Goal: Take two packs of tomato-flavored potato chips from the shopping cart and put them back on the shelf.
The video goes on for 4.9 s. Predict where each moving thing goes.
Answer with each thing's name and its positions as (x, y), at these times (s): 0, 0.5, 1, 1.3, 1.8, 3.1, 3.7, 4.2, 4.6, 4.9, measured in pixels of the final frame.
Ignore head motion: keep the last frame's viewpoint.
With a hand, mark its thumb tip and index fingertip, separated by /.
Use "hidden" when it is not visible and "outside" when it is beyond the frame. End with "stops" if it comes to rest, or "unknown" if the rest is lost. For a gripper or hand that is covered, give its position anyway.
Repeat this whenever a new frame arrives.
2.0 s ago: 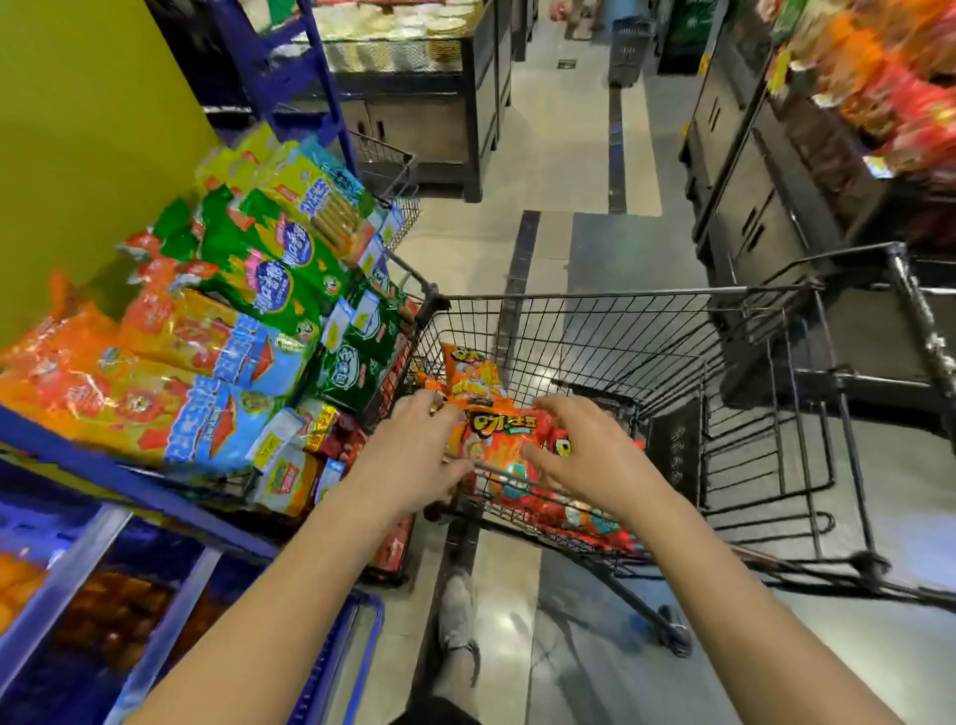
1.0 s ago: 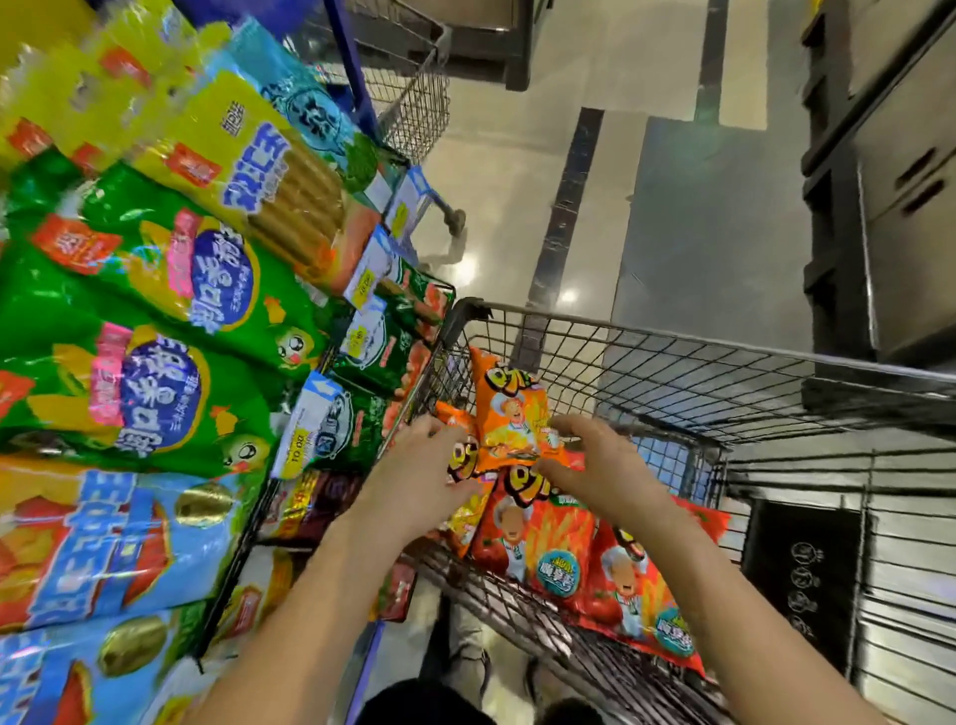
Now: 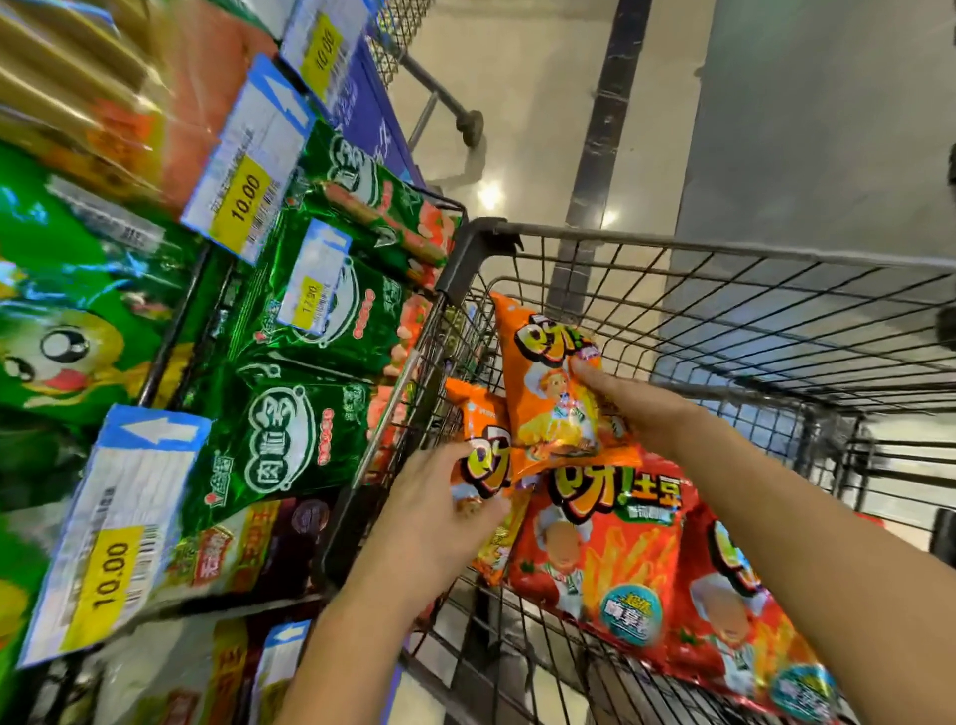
orange potato chip bag: (556, 393) (577, 411) (677, 468) (692, 498) (733, 526) hidden hidden hidden hidden hidden
orange potato chip bag: (488, 471) (484, 474) (483, 475) (485, 477) (500, 463) (611, 520) outside outside hidden hidden
left hand: (509, 491)/(475, 434) (512, 487)/(479, 431) (510, 500)/(449, 435) (524, 503)/(447, 437) (557, 502)/(491, 436) unknown
right hand: (563, 368)/(560, 401) (584, 386)/(573, 405) (686, 486)/(675, 462) (702, 528)/(700, 498) (749, 532)/(745, 497) unknown

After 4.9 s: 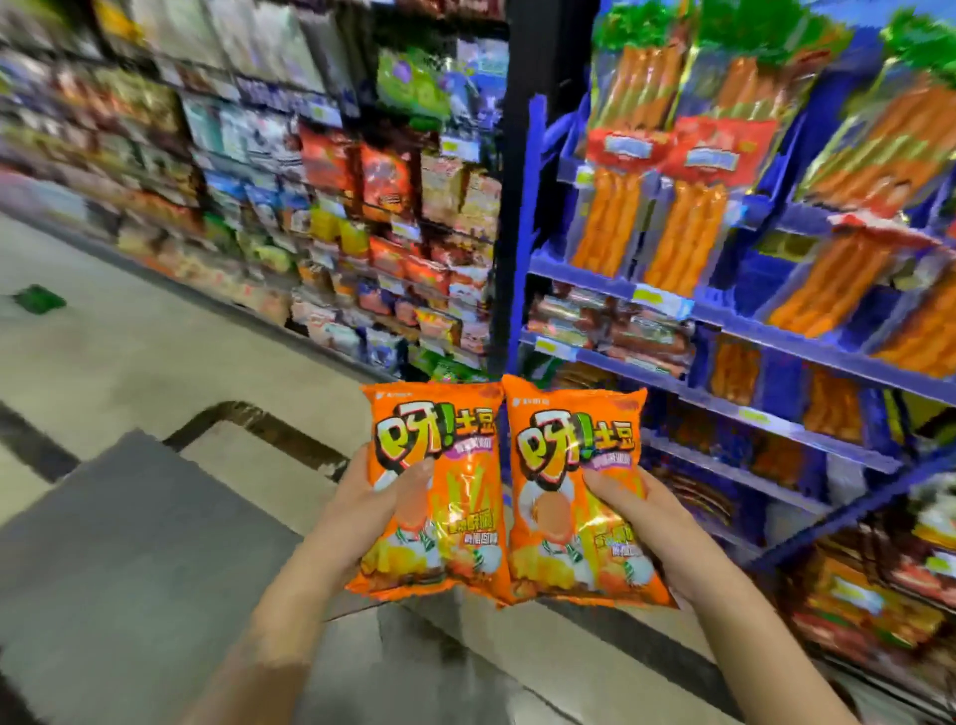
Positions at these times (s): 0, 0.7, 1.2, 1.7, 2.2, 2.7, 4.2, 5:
orange potato chip bag: (580, 490) (196, 388) (50, 324) outside outside outside outside (8, 13)
orange potato chip bag: (436, 489) (49, 452) outside outside outside outside outside (2, 20)
left hand: (435, 459)/(414, 433) (30, 428)/(12, 437) outside outside outside outside outside outside/(5, 3)
right hand: (585, 475)/(580, 461) (184, 371)/(194, 368) (32, 306)/(53, 312) outside outside outside outside outside/(27, 11)

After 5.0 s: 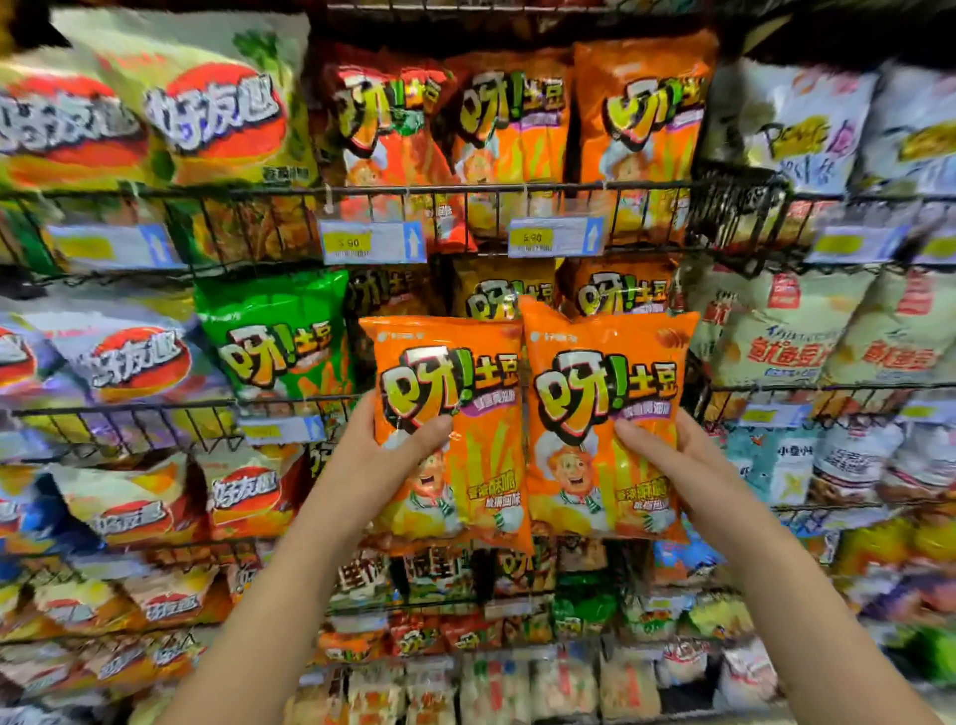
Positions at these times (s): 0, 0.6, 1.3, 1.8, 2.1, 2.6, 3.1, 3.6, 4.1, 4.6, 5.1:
orange potato chip bag: (605, 423) (643, 328) (751, 24) outside (732, 6) (691, 84) (695, 128) (702, 119) (733, 75) stops
orange potato chip bag: (448, 433) (488, 356) (515, 365) (528, 366) (556, 356) (576, 317) (578, 296) (570, 267) (550, 92) outside (553, 47)
left hand: (445, 413)/(395, 380) (486, 327)/(449, 309) (519, 337)/(472, 310) (526, 341)/(482, 312) (556, 326)/(504, 299) (577, 288)/(530, 256) (578, 282)/(532, 244) (574, 249)/(527, 217) (554, 75)/(496, 26) (518, 42)/outside (519, 109)/(478, 30)
right hand: (622, 422)/(615, 396) (661, 339)/(659, 308) (773, 35)/(764, 28) (735, 31)/outside (721, 67)/(736, 20) (689, 119)/(703, 78) (695, 152)/(684, 132) (699, 151)/(727, 140) (581, 92)/(602, 67) (593, 19)/outside (573, 77)/(622, 14)

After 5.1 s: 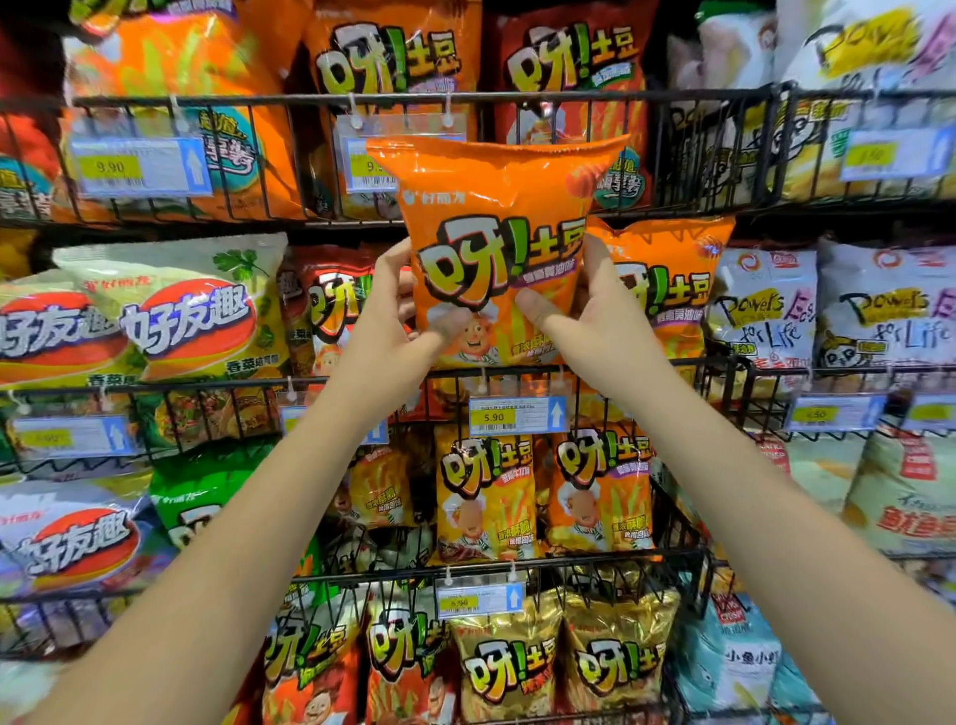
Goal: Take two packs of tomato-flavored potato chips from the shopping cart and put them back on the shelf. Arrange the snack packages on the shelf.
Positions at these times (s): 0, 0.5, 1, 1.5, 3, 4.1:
orange potato chip bag: (497, 262) (498, 309) (493, 328) (489, 323) hidden hidden
left hand: (469, 313)/(430, 249) (465, 312)/(420, 257) (465, 308)/(423, 287) (461, 317)/(414, 292) outside unknown
right hand: (515, 289)/(560, 231) (515, 332)/(572, 287) (508, 329)/(559, 300) (509, 337)/(553, 318) outside unknown

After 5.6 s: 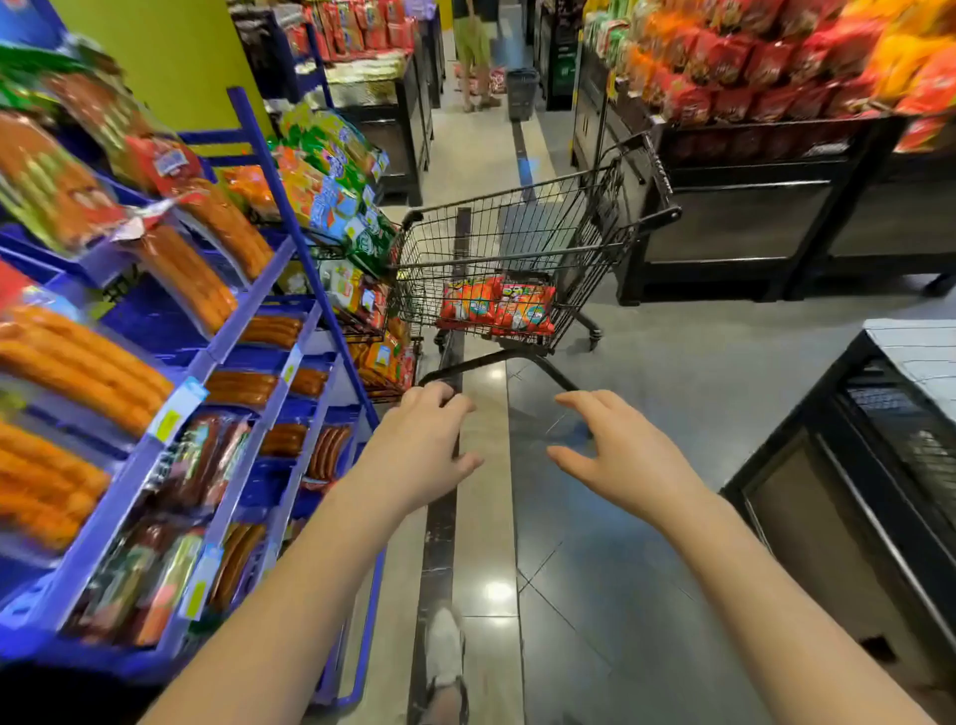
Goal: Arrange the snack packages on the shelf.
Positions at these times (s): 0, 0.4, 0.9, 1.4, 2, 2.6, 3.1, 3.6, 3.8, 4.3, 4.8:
red tomato chip bag: (524, 309) (524, 309) (524, 309) (524, 309) (524, 309) (524, 309) (524, 309) (524, 309) (523, 310) (526, 330) (522, 318)
left hand: (486, 452)/(475, 397) (462, 316)/(460, 287) (456, 242)/(454, 222) (474, 215)/(469, 205) (473, 215)/(471, 210) (466, 253)/(458, 253) (463, 285)/(439, 292) (463, 295)/(452, 298) (462, 291)/(448, 297) (460, 291)/(454, 295) (461, 283)/(451, 286)
right hand: (549, 443)/(555, 391) (503, 316)/(513, 291) (486, 241)/(495, 224) (497, 211)/(502, 199) (495, 220)/(500, 214) (496, 246)/(502, 245) (502, 266)/(508, 267) (506, 273)/(513, 275) (520, 278)/(531, 281) (521, 301)/(536, 312) (513, 283)/(528, 303)

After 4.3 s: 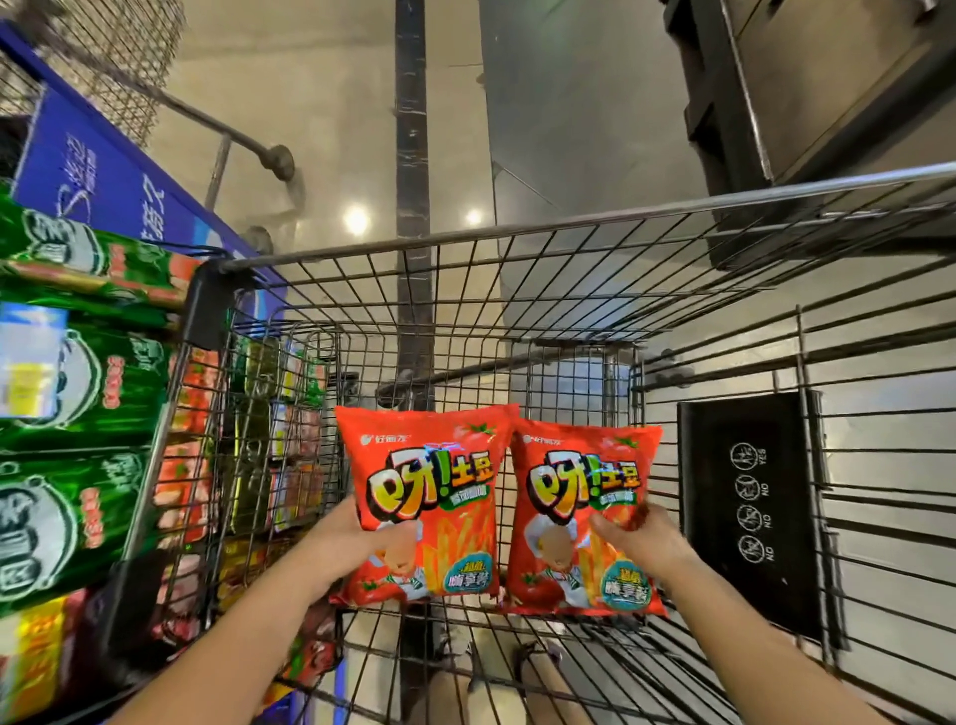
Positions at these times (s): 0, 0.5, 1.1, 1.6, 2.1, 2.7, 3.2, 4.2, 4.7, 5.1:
red tomato chip bag: (426, 504) (417, 503) (369, 451) (156, 382) outside hidden hidden hidden hidden hidden
red tomato chip bag: (580, 516) (577, 518) (635, 474) (794, 379) (770, 361) outside hidden hidden hidden hidden
left hand: (420, 531)/(404, 496) (418, 520)/(393, 473) (349, 495)/(287, 399) outside unknown
right hand: (584, 520)/(615, 517) (577, 531)/(601, 515) (700, 511)/(682, 457) unknown

